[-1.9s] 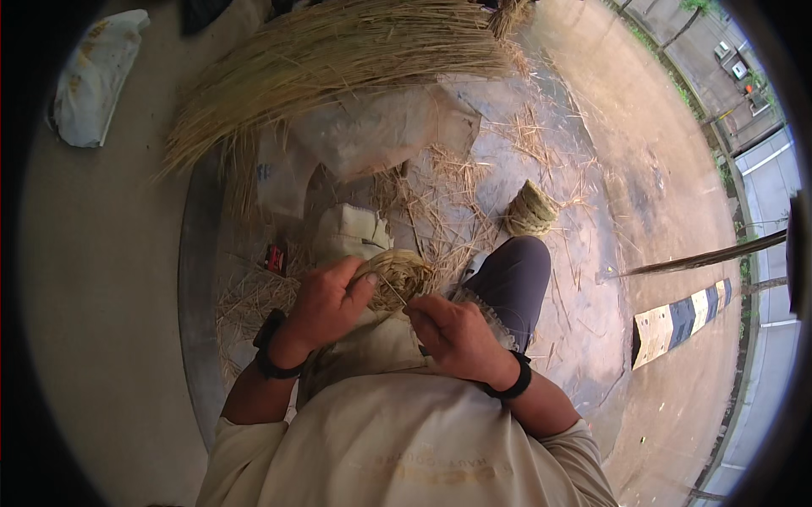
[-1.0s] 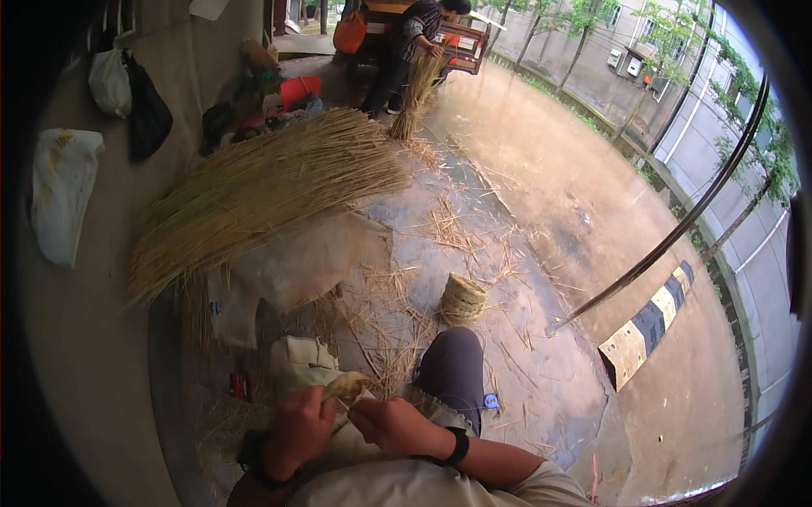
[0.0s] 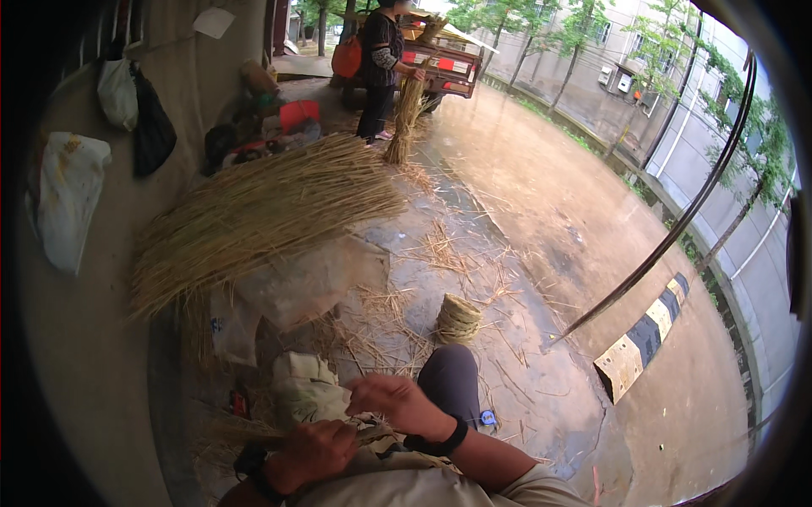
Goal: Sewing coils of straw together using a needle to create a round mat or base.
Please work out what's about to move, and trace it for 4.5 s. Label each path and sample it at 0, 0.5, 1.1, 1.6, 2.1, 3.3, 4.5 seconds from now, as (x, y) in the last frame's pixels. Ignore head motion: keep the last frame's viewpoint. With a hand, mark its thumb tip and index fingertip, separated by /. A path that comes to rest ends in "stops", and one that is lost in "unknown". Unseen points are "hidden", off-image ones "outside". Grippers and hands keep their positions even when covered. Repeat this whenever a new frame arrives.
small coiled straw base: (370, 437) (205, 387) (179, 405) (348, 444) (366, 448) (372, 429) (352, 412)
metal needle with thread: hidden hidden hidden hidden (435, 370) hidden (352, 421)
left hand: (353, 442)/(346, 440) (193, 395)/(188, 396) (176, 407)/(171, 411) (337, 438)/(344, 410) (355, 438)/(370, 422) (359, 438)/(363, 422) (329, 412)/(325, 406)
right hand: (362, 392)/(348, 394) (558, 350)/(558, 353) (634, 345)/(629, 342) (377, 413)/(356, 394) (415, 393)/(403, 408) (360, 471)/(340, 459) (369, 437)/(368, 430)

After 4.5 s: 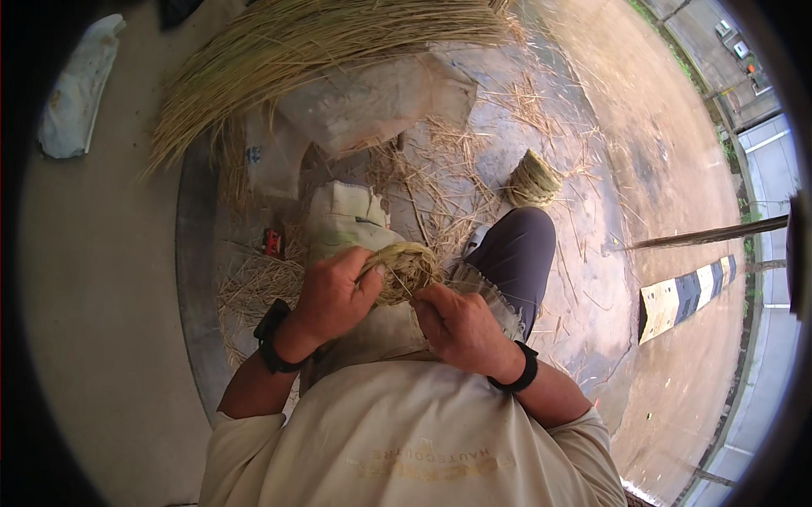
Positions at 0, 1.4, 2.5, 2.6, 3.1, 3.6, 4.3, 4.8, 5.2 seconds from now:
small coiled straw base: (405, 271) (417, 307) (372, 307) (407, 317) (415, 319) (409, 316) (422, 302) (374, 266) (249, 242)
metal needle with thread: (402, 285) hidden hidden hidden hidden (430, 287) hidden hidden hidden
left hand: (376, 269)/(371, 259) (402, 308)/(393, 301) (355, 298)/(362, 274) (388, 308)/(405, 278) (401, 308)/(425, 288) (389, 308)/(399, 288) (400, 302)/(407, 287) (352, 256)/(344, 260) (229, 233)/(225, 237)
right hand: (420, 310)/(421, 301) (414, 260)/(412, 253) (515, 282)/(513, 239) (424, 300)/(411, 253) (475, 257)/(448, 267) (430, 311)/(447, 304) (397, 377)/(368, 360) (563, 289)/(554, 260) (658, 290)/(650, 284)

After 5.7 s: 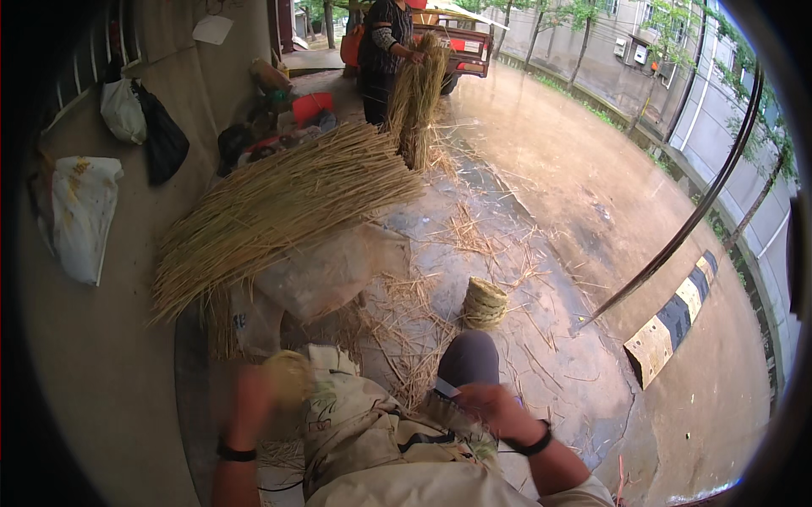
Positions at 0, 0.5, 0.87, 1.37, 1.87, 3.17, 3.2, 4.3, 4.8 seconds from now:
small coiled straw base: (287, 378) (369, 387) (367, 391) (378, 391) (379, 415) (252, 398) (248, 395) (383, 437) (387, 438)
metal needle with thread: (445, 388) (378, 401) (371, 402) hidden hidden hidden hidden hidden (378, 413)
left hand: (270, 376)/(268, 380) (346, 386)/(339, 386) (347, 390)/(343, 386) (362, 404)/(355, 400) (372, 420)/(361, 416) (228, 395)/(222, 397) (230, 394)/(224, 395) (367, 424)/(378, 410) (368, 430)/(371, 419)
right hand: (467, 412)/(453, 393) (391, 414)/(382, 403) (387, 418)/(380, 408) (377, 410)/(379, 408) (391, 413)/(395, 405) (643, 345)/(638, 349) (645, 344)/(638, 347) (439, 388)/(426, 406) (388, 420)/(396, 419)

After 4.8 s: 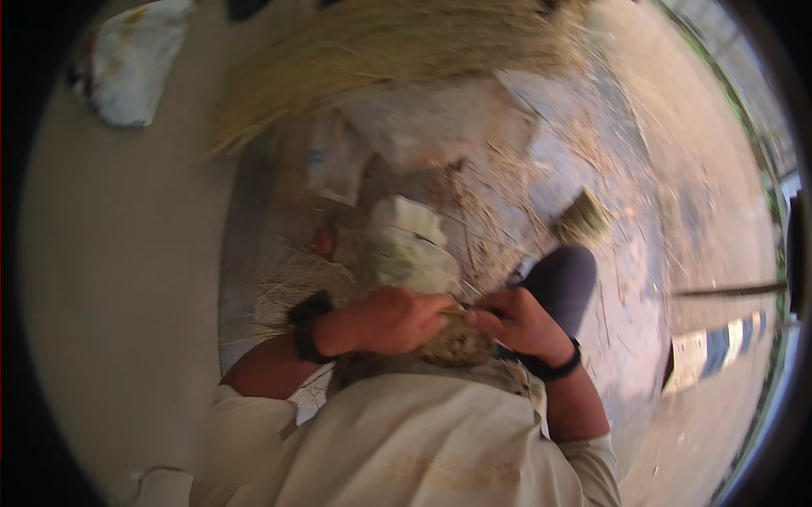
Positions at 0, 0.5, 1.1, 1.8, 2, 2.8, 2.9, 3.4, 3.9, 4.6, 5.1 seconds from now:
small coiled straw base: (457, 340) (482, 344) (478, 323) (449, 293) (454, 295) (469, 302) (461, 302) (465, 333) (319, 238) (426, 323) (450, 340)
metal needle with thread: (459, 305) (566, 266) (517, 286) (456, 309) (456, 314) hidden hidden hidden hidden hidden hidden
left hand: (441, 324)/(447, 310) (472, 330)/(471, 319) (468, 320)/(458, 312) (430, 285)/(417, 284) (434, 286)/(421, 284) (447, 307)/(432, 303) (446, 310)/(430, 305) (450, 336)/(441, 327) (303, 245)/(295, 244) (408, 309)/(428, 275) (440, 324)/(465, 304)
right hand: (469, 319)/(475, 318) (545, 274)/(528, 288) (478, 371)/(460, 359) (466, 332)/(460, 318) (465, 332)/(460, 320) (452, 327)/(456, 312) (468, 316)/(476, 306) (467, 288)/(459, 280) (630, 307)/(616, 303) (494, 310)/(482, 271) (522, 303)/(506, 317)

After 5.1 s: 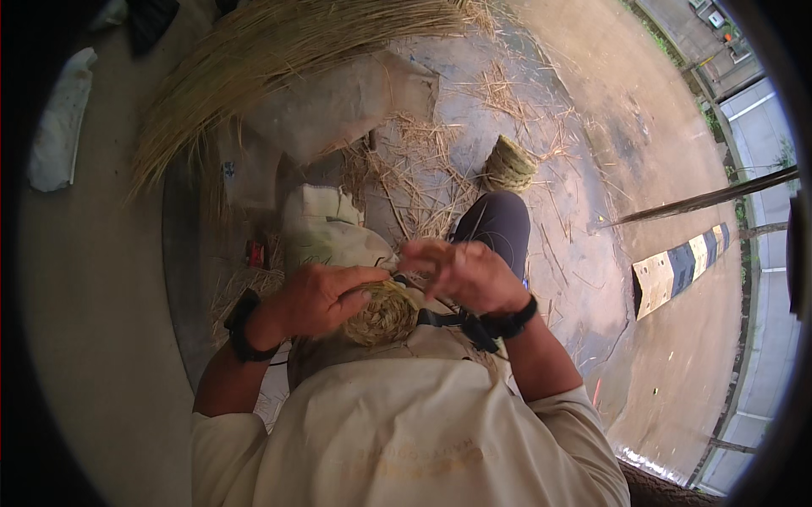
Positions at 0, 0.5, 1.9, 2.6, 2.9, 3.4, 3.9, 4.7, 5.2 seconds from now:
small coiled straw base: (379, 313) (381, 314) (310, 246) (361, 266) (376, 264) (373, 276) (389, 300) (237, 265) (374, 306)
metal needle with thread: hidden (383, 269) (597, 222) (365, 286) (366, 282) (368, 275) (370, 267) (404, 277) (420, 282)
left hand: (365, 299)/(384, 273) (346, 302)/(357, 282) (290, 240)/(286, 239) (336, 267)/(332, 255) (356, 279)/(350, 266) (358, 293)/(354, 278) (372, 308)/(365, 299) (218, 267)/(214, 262) (358, 295)/(377, 264)
right hand: (441, 258)/(429, 276) (392, 298)/(401, 290) (604, 235)/(595, 221) (388, 304)/(382, 297) (376, 283)/(375, 283) (389, 271)/(396, 266) (381, 265)/(373, 254) (654, 246)/(653, 228) (436, 300)/(429, 302)

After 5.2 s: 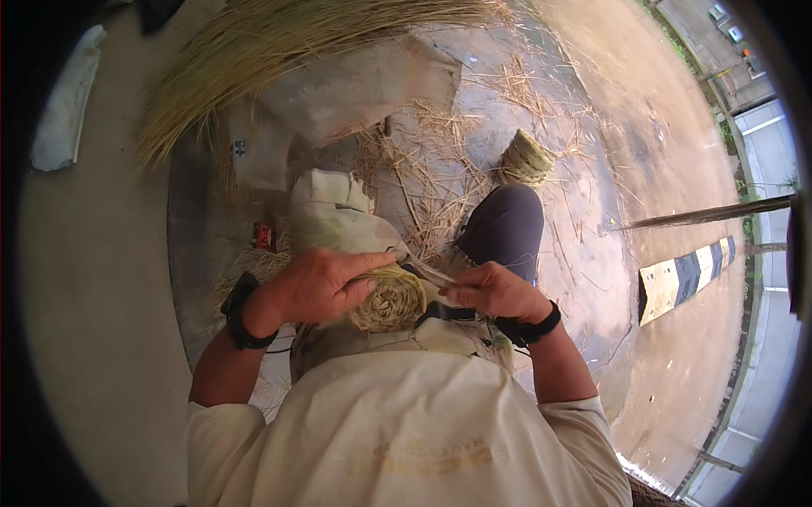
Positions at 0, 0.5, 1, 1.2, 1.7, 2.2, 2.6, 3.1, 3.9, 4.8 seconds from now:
small coiled straw base: (387, 299) (405, 298) (418, 303) (422, 299) (411, 276) (371, 248) (387, 255) (398, 252) (425, 291) (196, 255)
metal needle with thread: (434, 275) hidden hidden hidden hidden (456, 264) (391, 272) hidden hidden hidden
left hand: (371, 286)/(392, 255) (382, 282)/(398, 259) (392, 288)/(396, 274) (395, 286)/(399, 273) (391, 278)/(382, 276) (346, 242)/(339, 243) (362, 253)/(354, 253) (377, 265)/(365, 259) (406, 296)/(396, 292) (188, 256)/(184, 253)
right hand: (449, 295)/(442, 296) (416, 250)/(413, 266) (445, 264)/(437, 277) (444, 216)/(426, 227) (427, 334)/(411, 327) (469, 287)/(458, 275) (408, 290)/(403, 285) (394, 279)/(393, 274) (416, 220)/(413, 225) (680, 259)/(678, 251)

